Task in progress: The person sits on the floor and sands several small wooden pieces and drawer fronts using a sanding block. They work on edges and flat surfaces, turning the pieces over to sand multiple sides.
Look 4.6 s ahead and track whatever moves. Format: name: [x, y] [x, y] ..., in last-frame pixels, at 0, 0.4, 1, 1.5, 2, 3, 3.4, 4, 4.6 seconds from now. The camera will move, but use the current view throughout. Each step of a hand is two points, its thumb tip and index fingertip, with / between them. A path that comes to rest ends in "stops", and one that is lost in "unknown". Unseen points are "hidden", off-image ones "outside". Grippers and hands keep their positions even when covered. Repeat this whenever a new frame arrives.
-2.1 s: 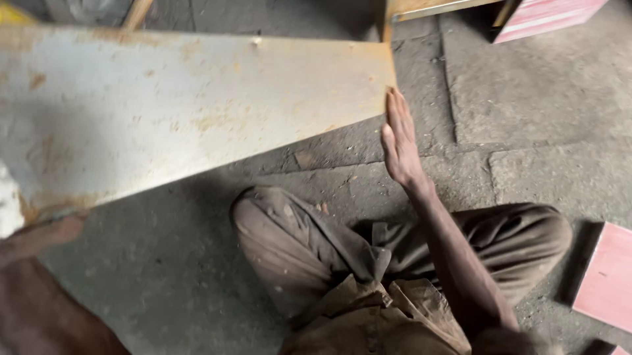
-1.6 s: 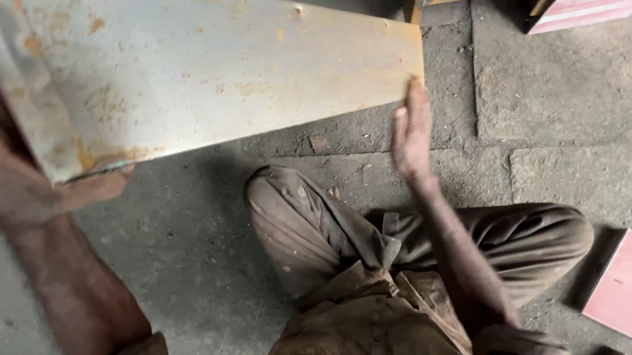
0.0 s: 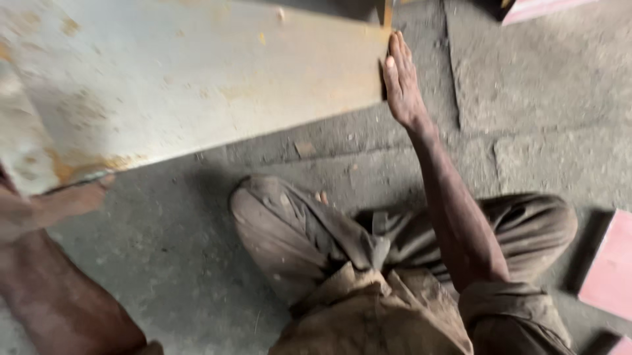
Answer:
metal drawer with reddish-pink front: hidden hidden [158, 67] [137, 81] [130, 72] [122, 76] [171, 80] [188, 86] [191, 73]
small brown sanding block: [385, 79] [382, 73] [322, 66] [194, 49] [198, 179] [136, 12] [282, 46] [388, 75] hidden
right hand: [391, 73]/[398, 46] [380, 56]/[389, 30] [291, 76]/[305, 8] [229, 105]/outside [178, 193]/[161, 84] [179, 114]/[147, 2] [307, 60]/outside [393, 69]/[401, 48] [338, 94]/[340, 35]

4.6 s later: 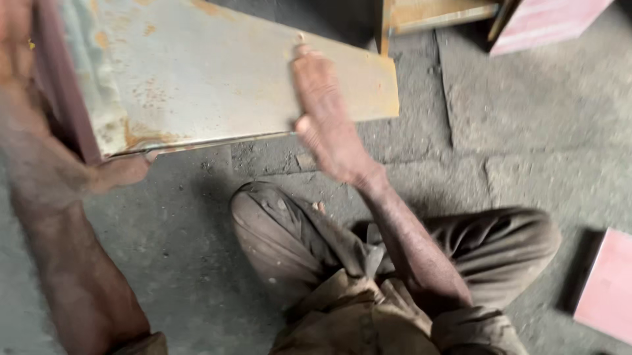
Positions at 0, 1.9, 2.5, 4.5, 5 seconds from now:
metal drawer with reddish-pink front: [207, 84] [389, 70] [390, 33] hidden hidden
left hand: [161, 161]/[73, 35] [487, 50]/outside outside unknown
right hand: [334, 109]/[338, 61] [466, 193]/[462, 172] [452, 188]/[457, 169] [428, 150]/[425, 128] [423, 155]/[421, 130]

